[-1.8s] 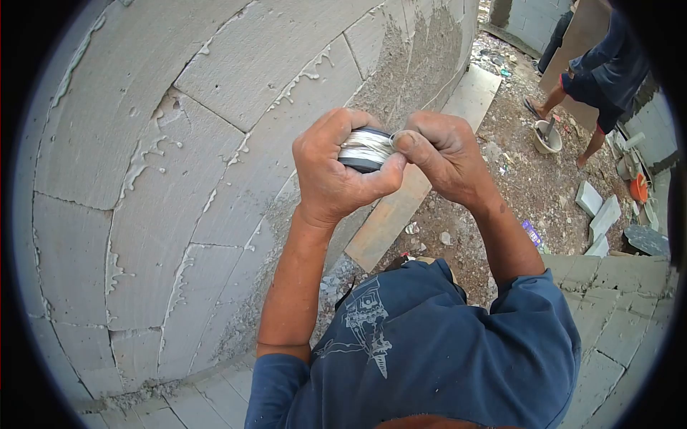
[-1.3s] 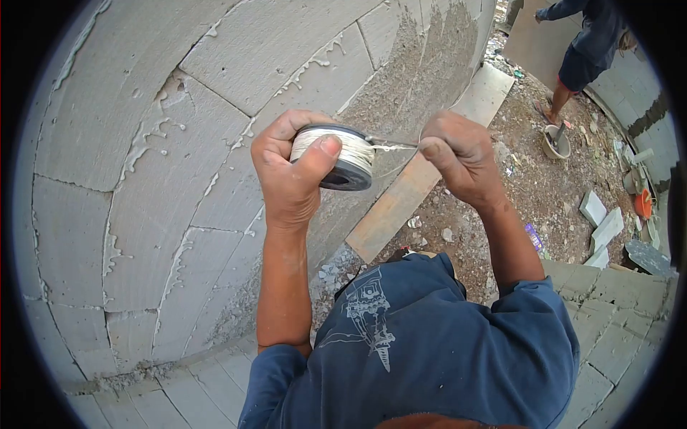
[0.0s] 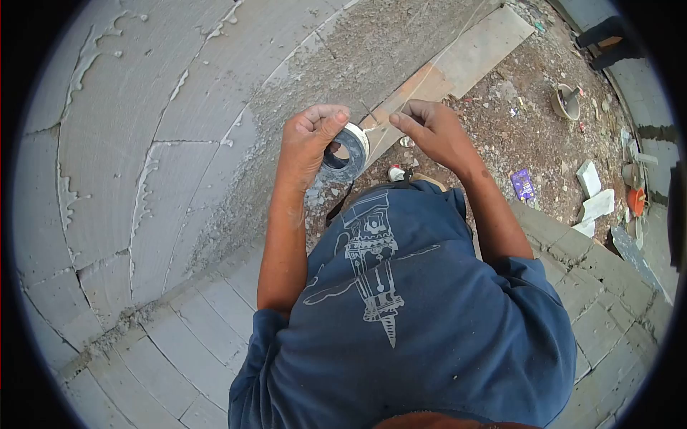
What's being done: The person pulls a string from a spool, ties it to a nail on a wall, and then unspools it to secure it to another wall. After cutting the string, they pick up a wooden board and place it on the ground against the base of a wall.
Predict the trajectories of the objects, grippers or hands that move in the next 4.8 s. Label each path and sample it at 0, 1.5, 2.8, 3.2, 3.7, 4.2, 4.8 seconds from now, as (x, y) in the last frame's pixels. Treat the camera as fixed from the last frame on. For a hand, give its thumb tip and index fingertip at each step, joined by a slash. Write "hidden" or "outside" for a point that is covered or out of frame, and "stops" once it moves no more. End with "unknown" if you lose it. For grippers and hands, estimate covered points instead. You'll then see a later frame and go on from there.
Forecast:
grey spool of white string: (343, 153) (234, 386) hidden hidden hidden (92, 371) (96, 349)
left hand: (344, 116)/(345, 112) (235, 392)/(232, 387) unknown
right hand: (397, 118)/(407, 125) (150, 345)/(145, 340) unknown

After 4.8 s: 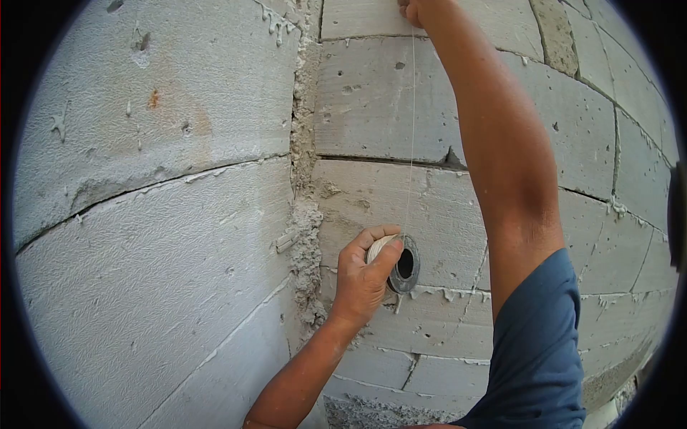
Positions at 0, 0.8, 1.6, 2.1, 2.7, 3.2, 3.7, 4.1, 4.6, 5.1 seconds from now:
grey spool of white string: (394, 263) (391, 298) (388, 259) (378, 263) (362, 270) (373, 298) (354, 285) (313, 335) (308, 344) (349, 242)
left hand: (398, 243)/(398, 234) (397, 287)/(397, 273) (406, 258)/(399, 240) unknown

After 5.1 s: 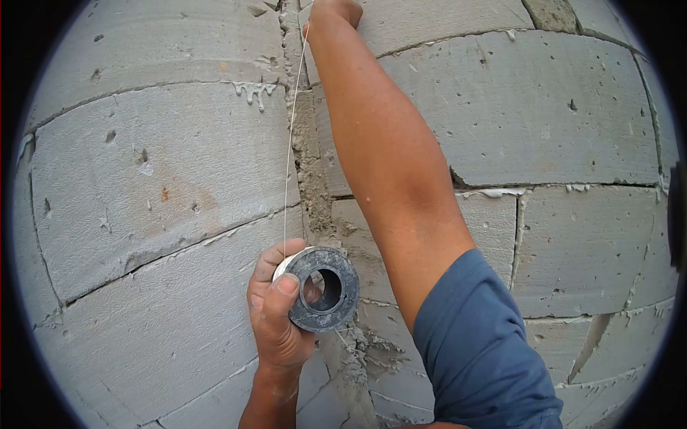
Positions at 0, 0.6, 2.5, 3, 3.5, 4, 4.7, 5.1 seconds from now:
grey spool of white string: (317, 289) (333, 331) hidden (344, 331) (367, 355) outside outside outside
left hand: (288, 271)/(296, 240) (295, 313)/(314, 294) unknown
right hand: outside/(324, 11) (349, 7)/(345, 20) unknown

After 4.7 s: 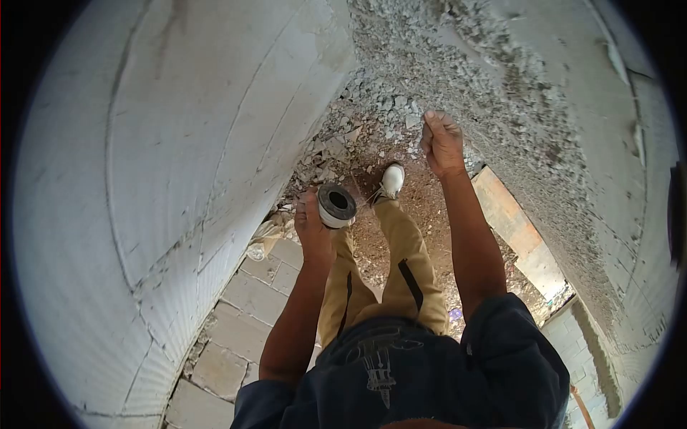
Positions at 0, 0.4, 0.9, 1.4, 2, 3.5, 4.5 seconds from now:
grey spool of white string: (336, 205) (326, 138) (350, 111) (362, 105) (357, 123) (346, 150) (346, 150)
left hand: (307, 193)/(321, 187) (306, 137)/(319, 128) (333, 108)/(342, 107) (363, 111)/(355, 99) (355, 125)/(354, 116) (355, 124)/(354, 126) (376, 85)/(375, 80)
right hand: (431, 112)/(428, 120) (367, 78)/(365, 82) (374, 101)/(370, 104) (375, 91)/(372, 96) (359, 103)/(357, 108) (383, 89)/(383, 94) (386, 79)/(382, 85)

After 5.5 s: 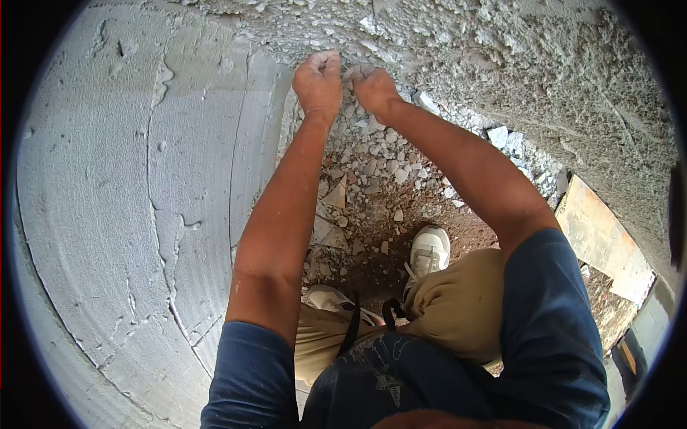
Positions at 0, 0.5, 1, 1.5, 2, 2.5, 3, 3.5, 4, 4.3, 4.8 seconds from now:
grey spool of white string: (310, 244) (310, 244) (310, 244) (310, 244) (310, 244) (288, 233) (287, 348) hidden hidden hidden hidden
left hand: (336, 56)/(334, 55) (330, 44)/(327, 42) (313, 54)/(315, 52) (335, 66)/(335, 65) (322, 101)/(312, 104) (315, 235)/(300, 241) (310, 356)/(303, 351) outside unknown
right hand: (351, 74)/(346, 79) (355, 71)/(344, 70) (318, 75)/(319, 74) (339, 90)/(339, 91) (376, 93)/(372, 85) (388, 106)/(382, 99) (479, 187)/(474, 185) (550, 289)/(542, 285) (588, 398)/(586, 387) outside unknown

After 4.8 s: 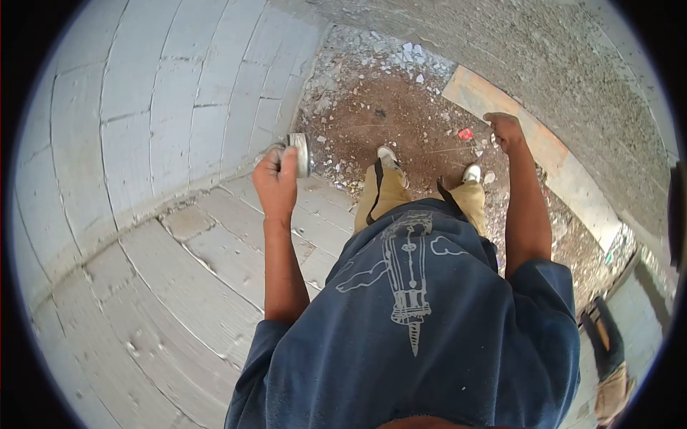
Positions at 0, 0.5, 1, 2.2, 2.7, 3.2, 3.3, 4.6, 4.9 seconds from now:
grey spool of white string: (297, 156) (371, 332) (471, 362) (595, 349) (629, 331) (631, 346) (634, 348) (632, 286) (619, 272)
left hand: (291, 149)/(291, 167) (358, 328)/(366, 338) (457, 365)/(462, 365) (599, 347)/(593, 344) (623, 335)/(626, 332) (629, 348)/(628, 344) (634, 351)/(635, 343) (630, 290)/(628, 287) (619, 274)/(616, 271)
right hand: (488, 116)/(487, 118) (528, 147)/(525, 148) (552, 223)/(551, 224) (622, 250)/(618, 248) (628, 272)/(625, 270) (638, 300)/(637, 297) (639, 298)/(637, 295) (646, 272)/(645, 270) (637, 254)/(637, 253)

